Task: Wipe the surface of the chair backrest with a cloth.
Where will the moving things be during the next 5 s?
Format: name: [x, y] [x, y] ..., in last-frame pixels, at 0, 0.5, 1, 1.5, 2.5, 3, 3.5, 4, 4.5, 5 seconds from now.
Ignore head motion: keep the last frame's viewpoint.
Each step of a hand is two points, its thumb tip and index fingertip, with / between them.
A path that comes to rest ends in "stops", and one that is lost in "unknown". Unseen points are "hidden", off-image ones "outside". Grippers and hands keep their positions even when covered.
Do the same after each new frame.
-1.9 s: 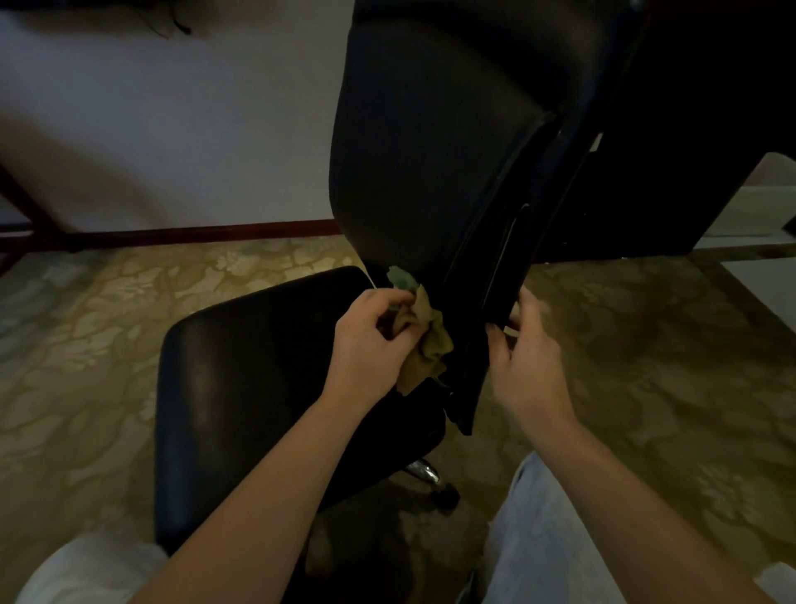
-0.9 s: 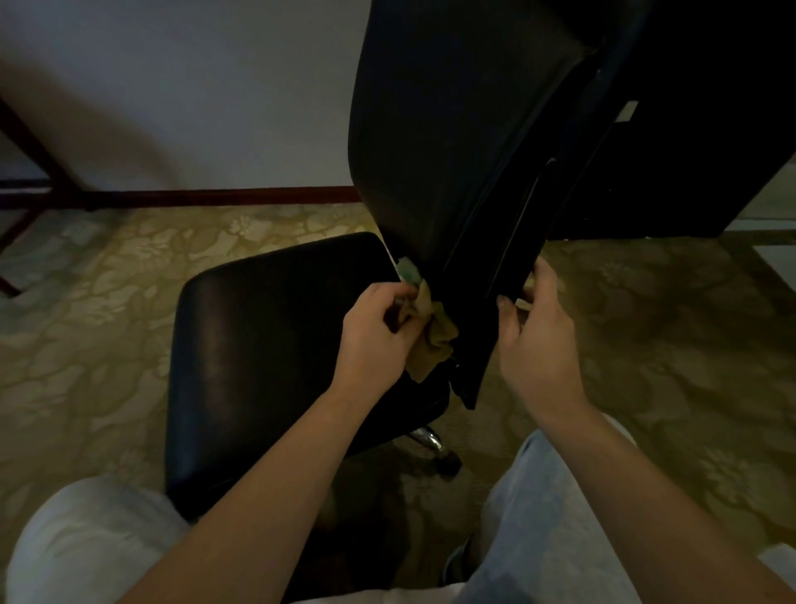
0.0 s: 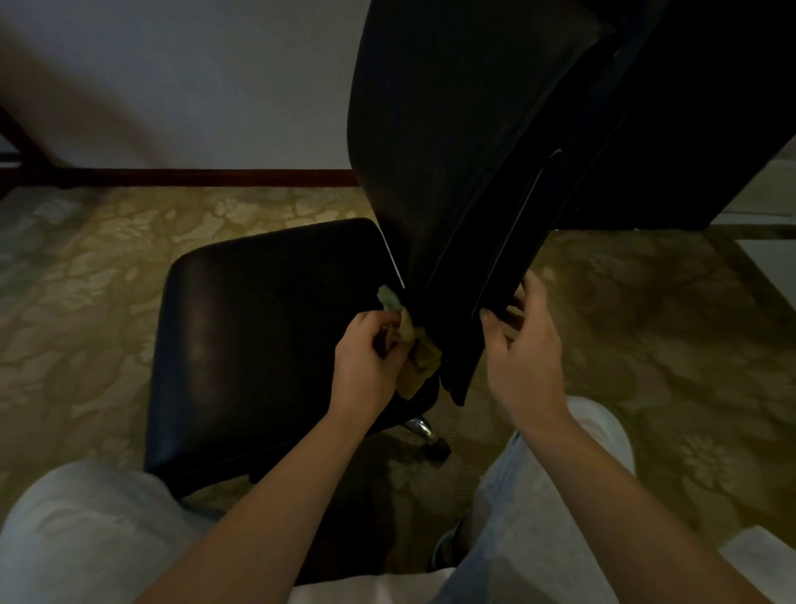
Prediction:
olive green cloth: [410, 345] [421, 336] [440, 364] [430, 355] [392, 327] [517, 155] [502, 199] [494, 174] [470, 214] [472, 220]
left hand: [408, 338]/[407, 318] [422, 340]/[415, 313] [434, 358]/[427, 335] [426, 347]/[420, 327] [385, 315]/[386, 291] [540, 171]/[540, 136] [558, 226]/[542, 208] [525, 207]/[530, 186] [493, 239]/[498, 223] [518, 251]/[516, 234]
right hand: [487, 307]/[511, 259] [488, 312]/[508, 267] [483, 319]/[508, 269] [482, 319]/[510, 270] [507, 279]/[522, 232] [607, 190]/[578, 162] [603, 188]/[573, 154] [603, 189]/[577, 161] [557, 197]/[566, 163] [569, 184]/[567, 162]

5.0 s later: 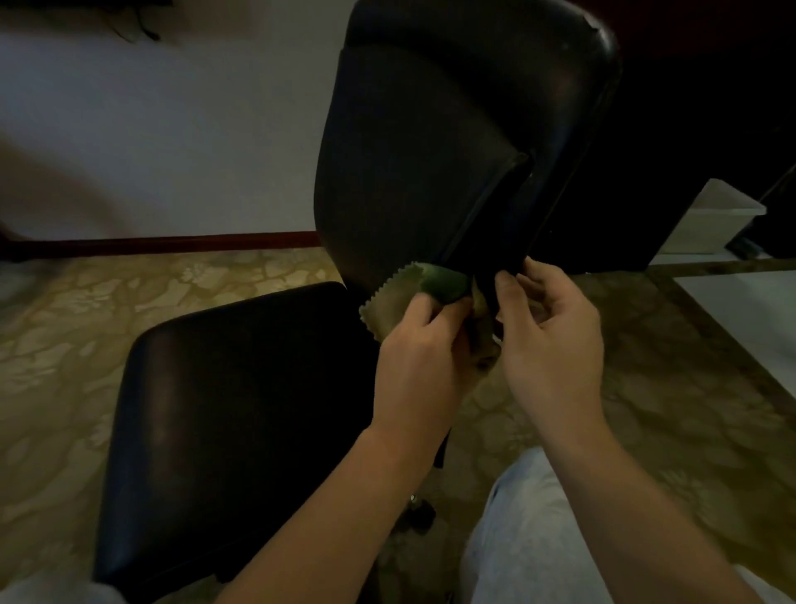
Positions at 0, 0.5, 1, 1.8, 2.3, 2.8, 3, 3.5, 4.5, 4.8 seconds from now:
olive green cloth: [429, 299] [426, 291] [411, 345] [418, 355] [424, 339] [393, 384] [399, 372] [413, 379] [407, 397] [397, 401]
left hand: [472, 326]/[470, 309] [452, 314]/[452, 292] [441, 363]/[446, 348] [454, 365]/[458, 350] [446, 356]/[450, 340] [411, 405]/[417, 386] [412, 387]/[414, 366] [439, 392]/[445, 382] [427, 410]/[435, 399] [411, 417]/[418, 394]
right hand: [506, 272]/[504, 251] [508, 270]/[504, 267] [491, 286]/[496, 287] [486, 306]/[487, 305] [478, 325]/[487, 304] [468, 344]/[483, 307] [465, 353]/[487, 301] [465, 357]/[495, 302] [465, 358]/[495, 302] [463, 363]/[489, 313]

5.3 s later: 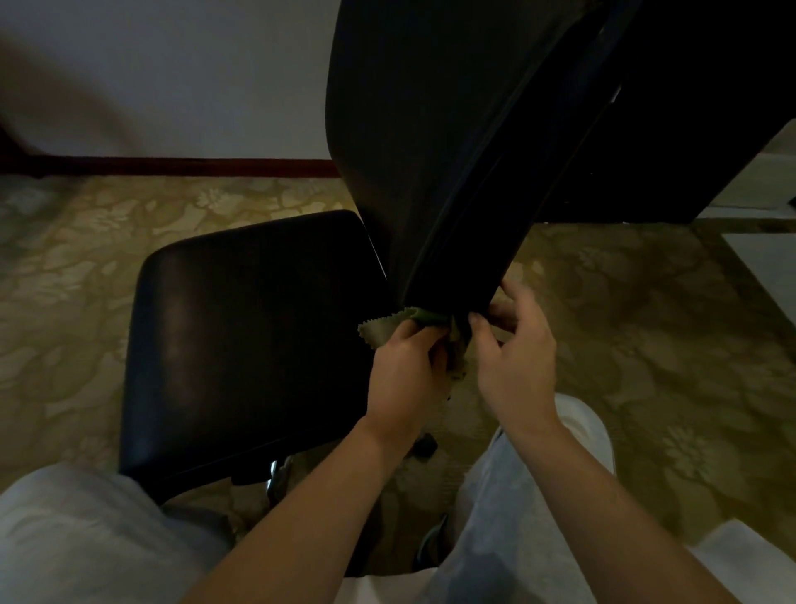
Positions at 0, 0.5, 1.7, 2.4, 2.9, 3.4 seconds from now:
olive green cloth: [414, 328] [412, 336] [439, 357] [444, 367] [395, 369] [328, 384]
left hand: [440, 341]/[451, 333] [412, 355]/[422, 329] [432, 357]/[440, 357] [429, 357]/[438, 362] [400, 380]/[413, 377] [310, 385]/[327, 362]
right hand: [477, 311]/[495, 270] [470, 313]/[486, 269] [470, 316]/[489, 273] [468, 317]/[489, 274] [459, 350]/[470, 337] [352, 381]/[356, 380]

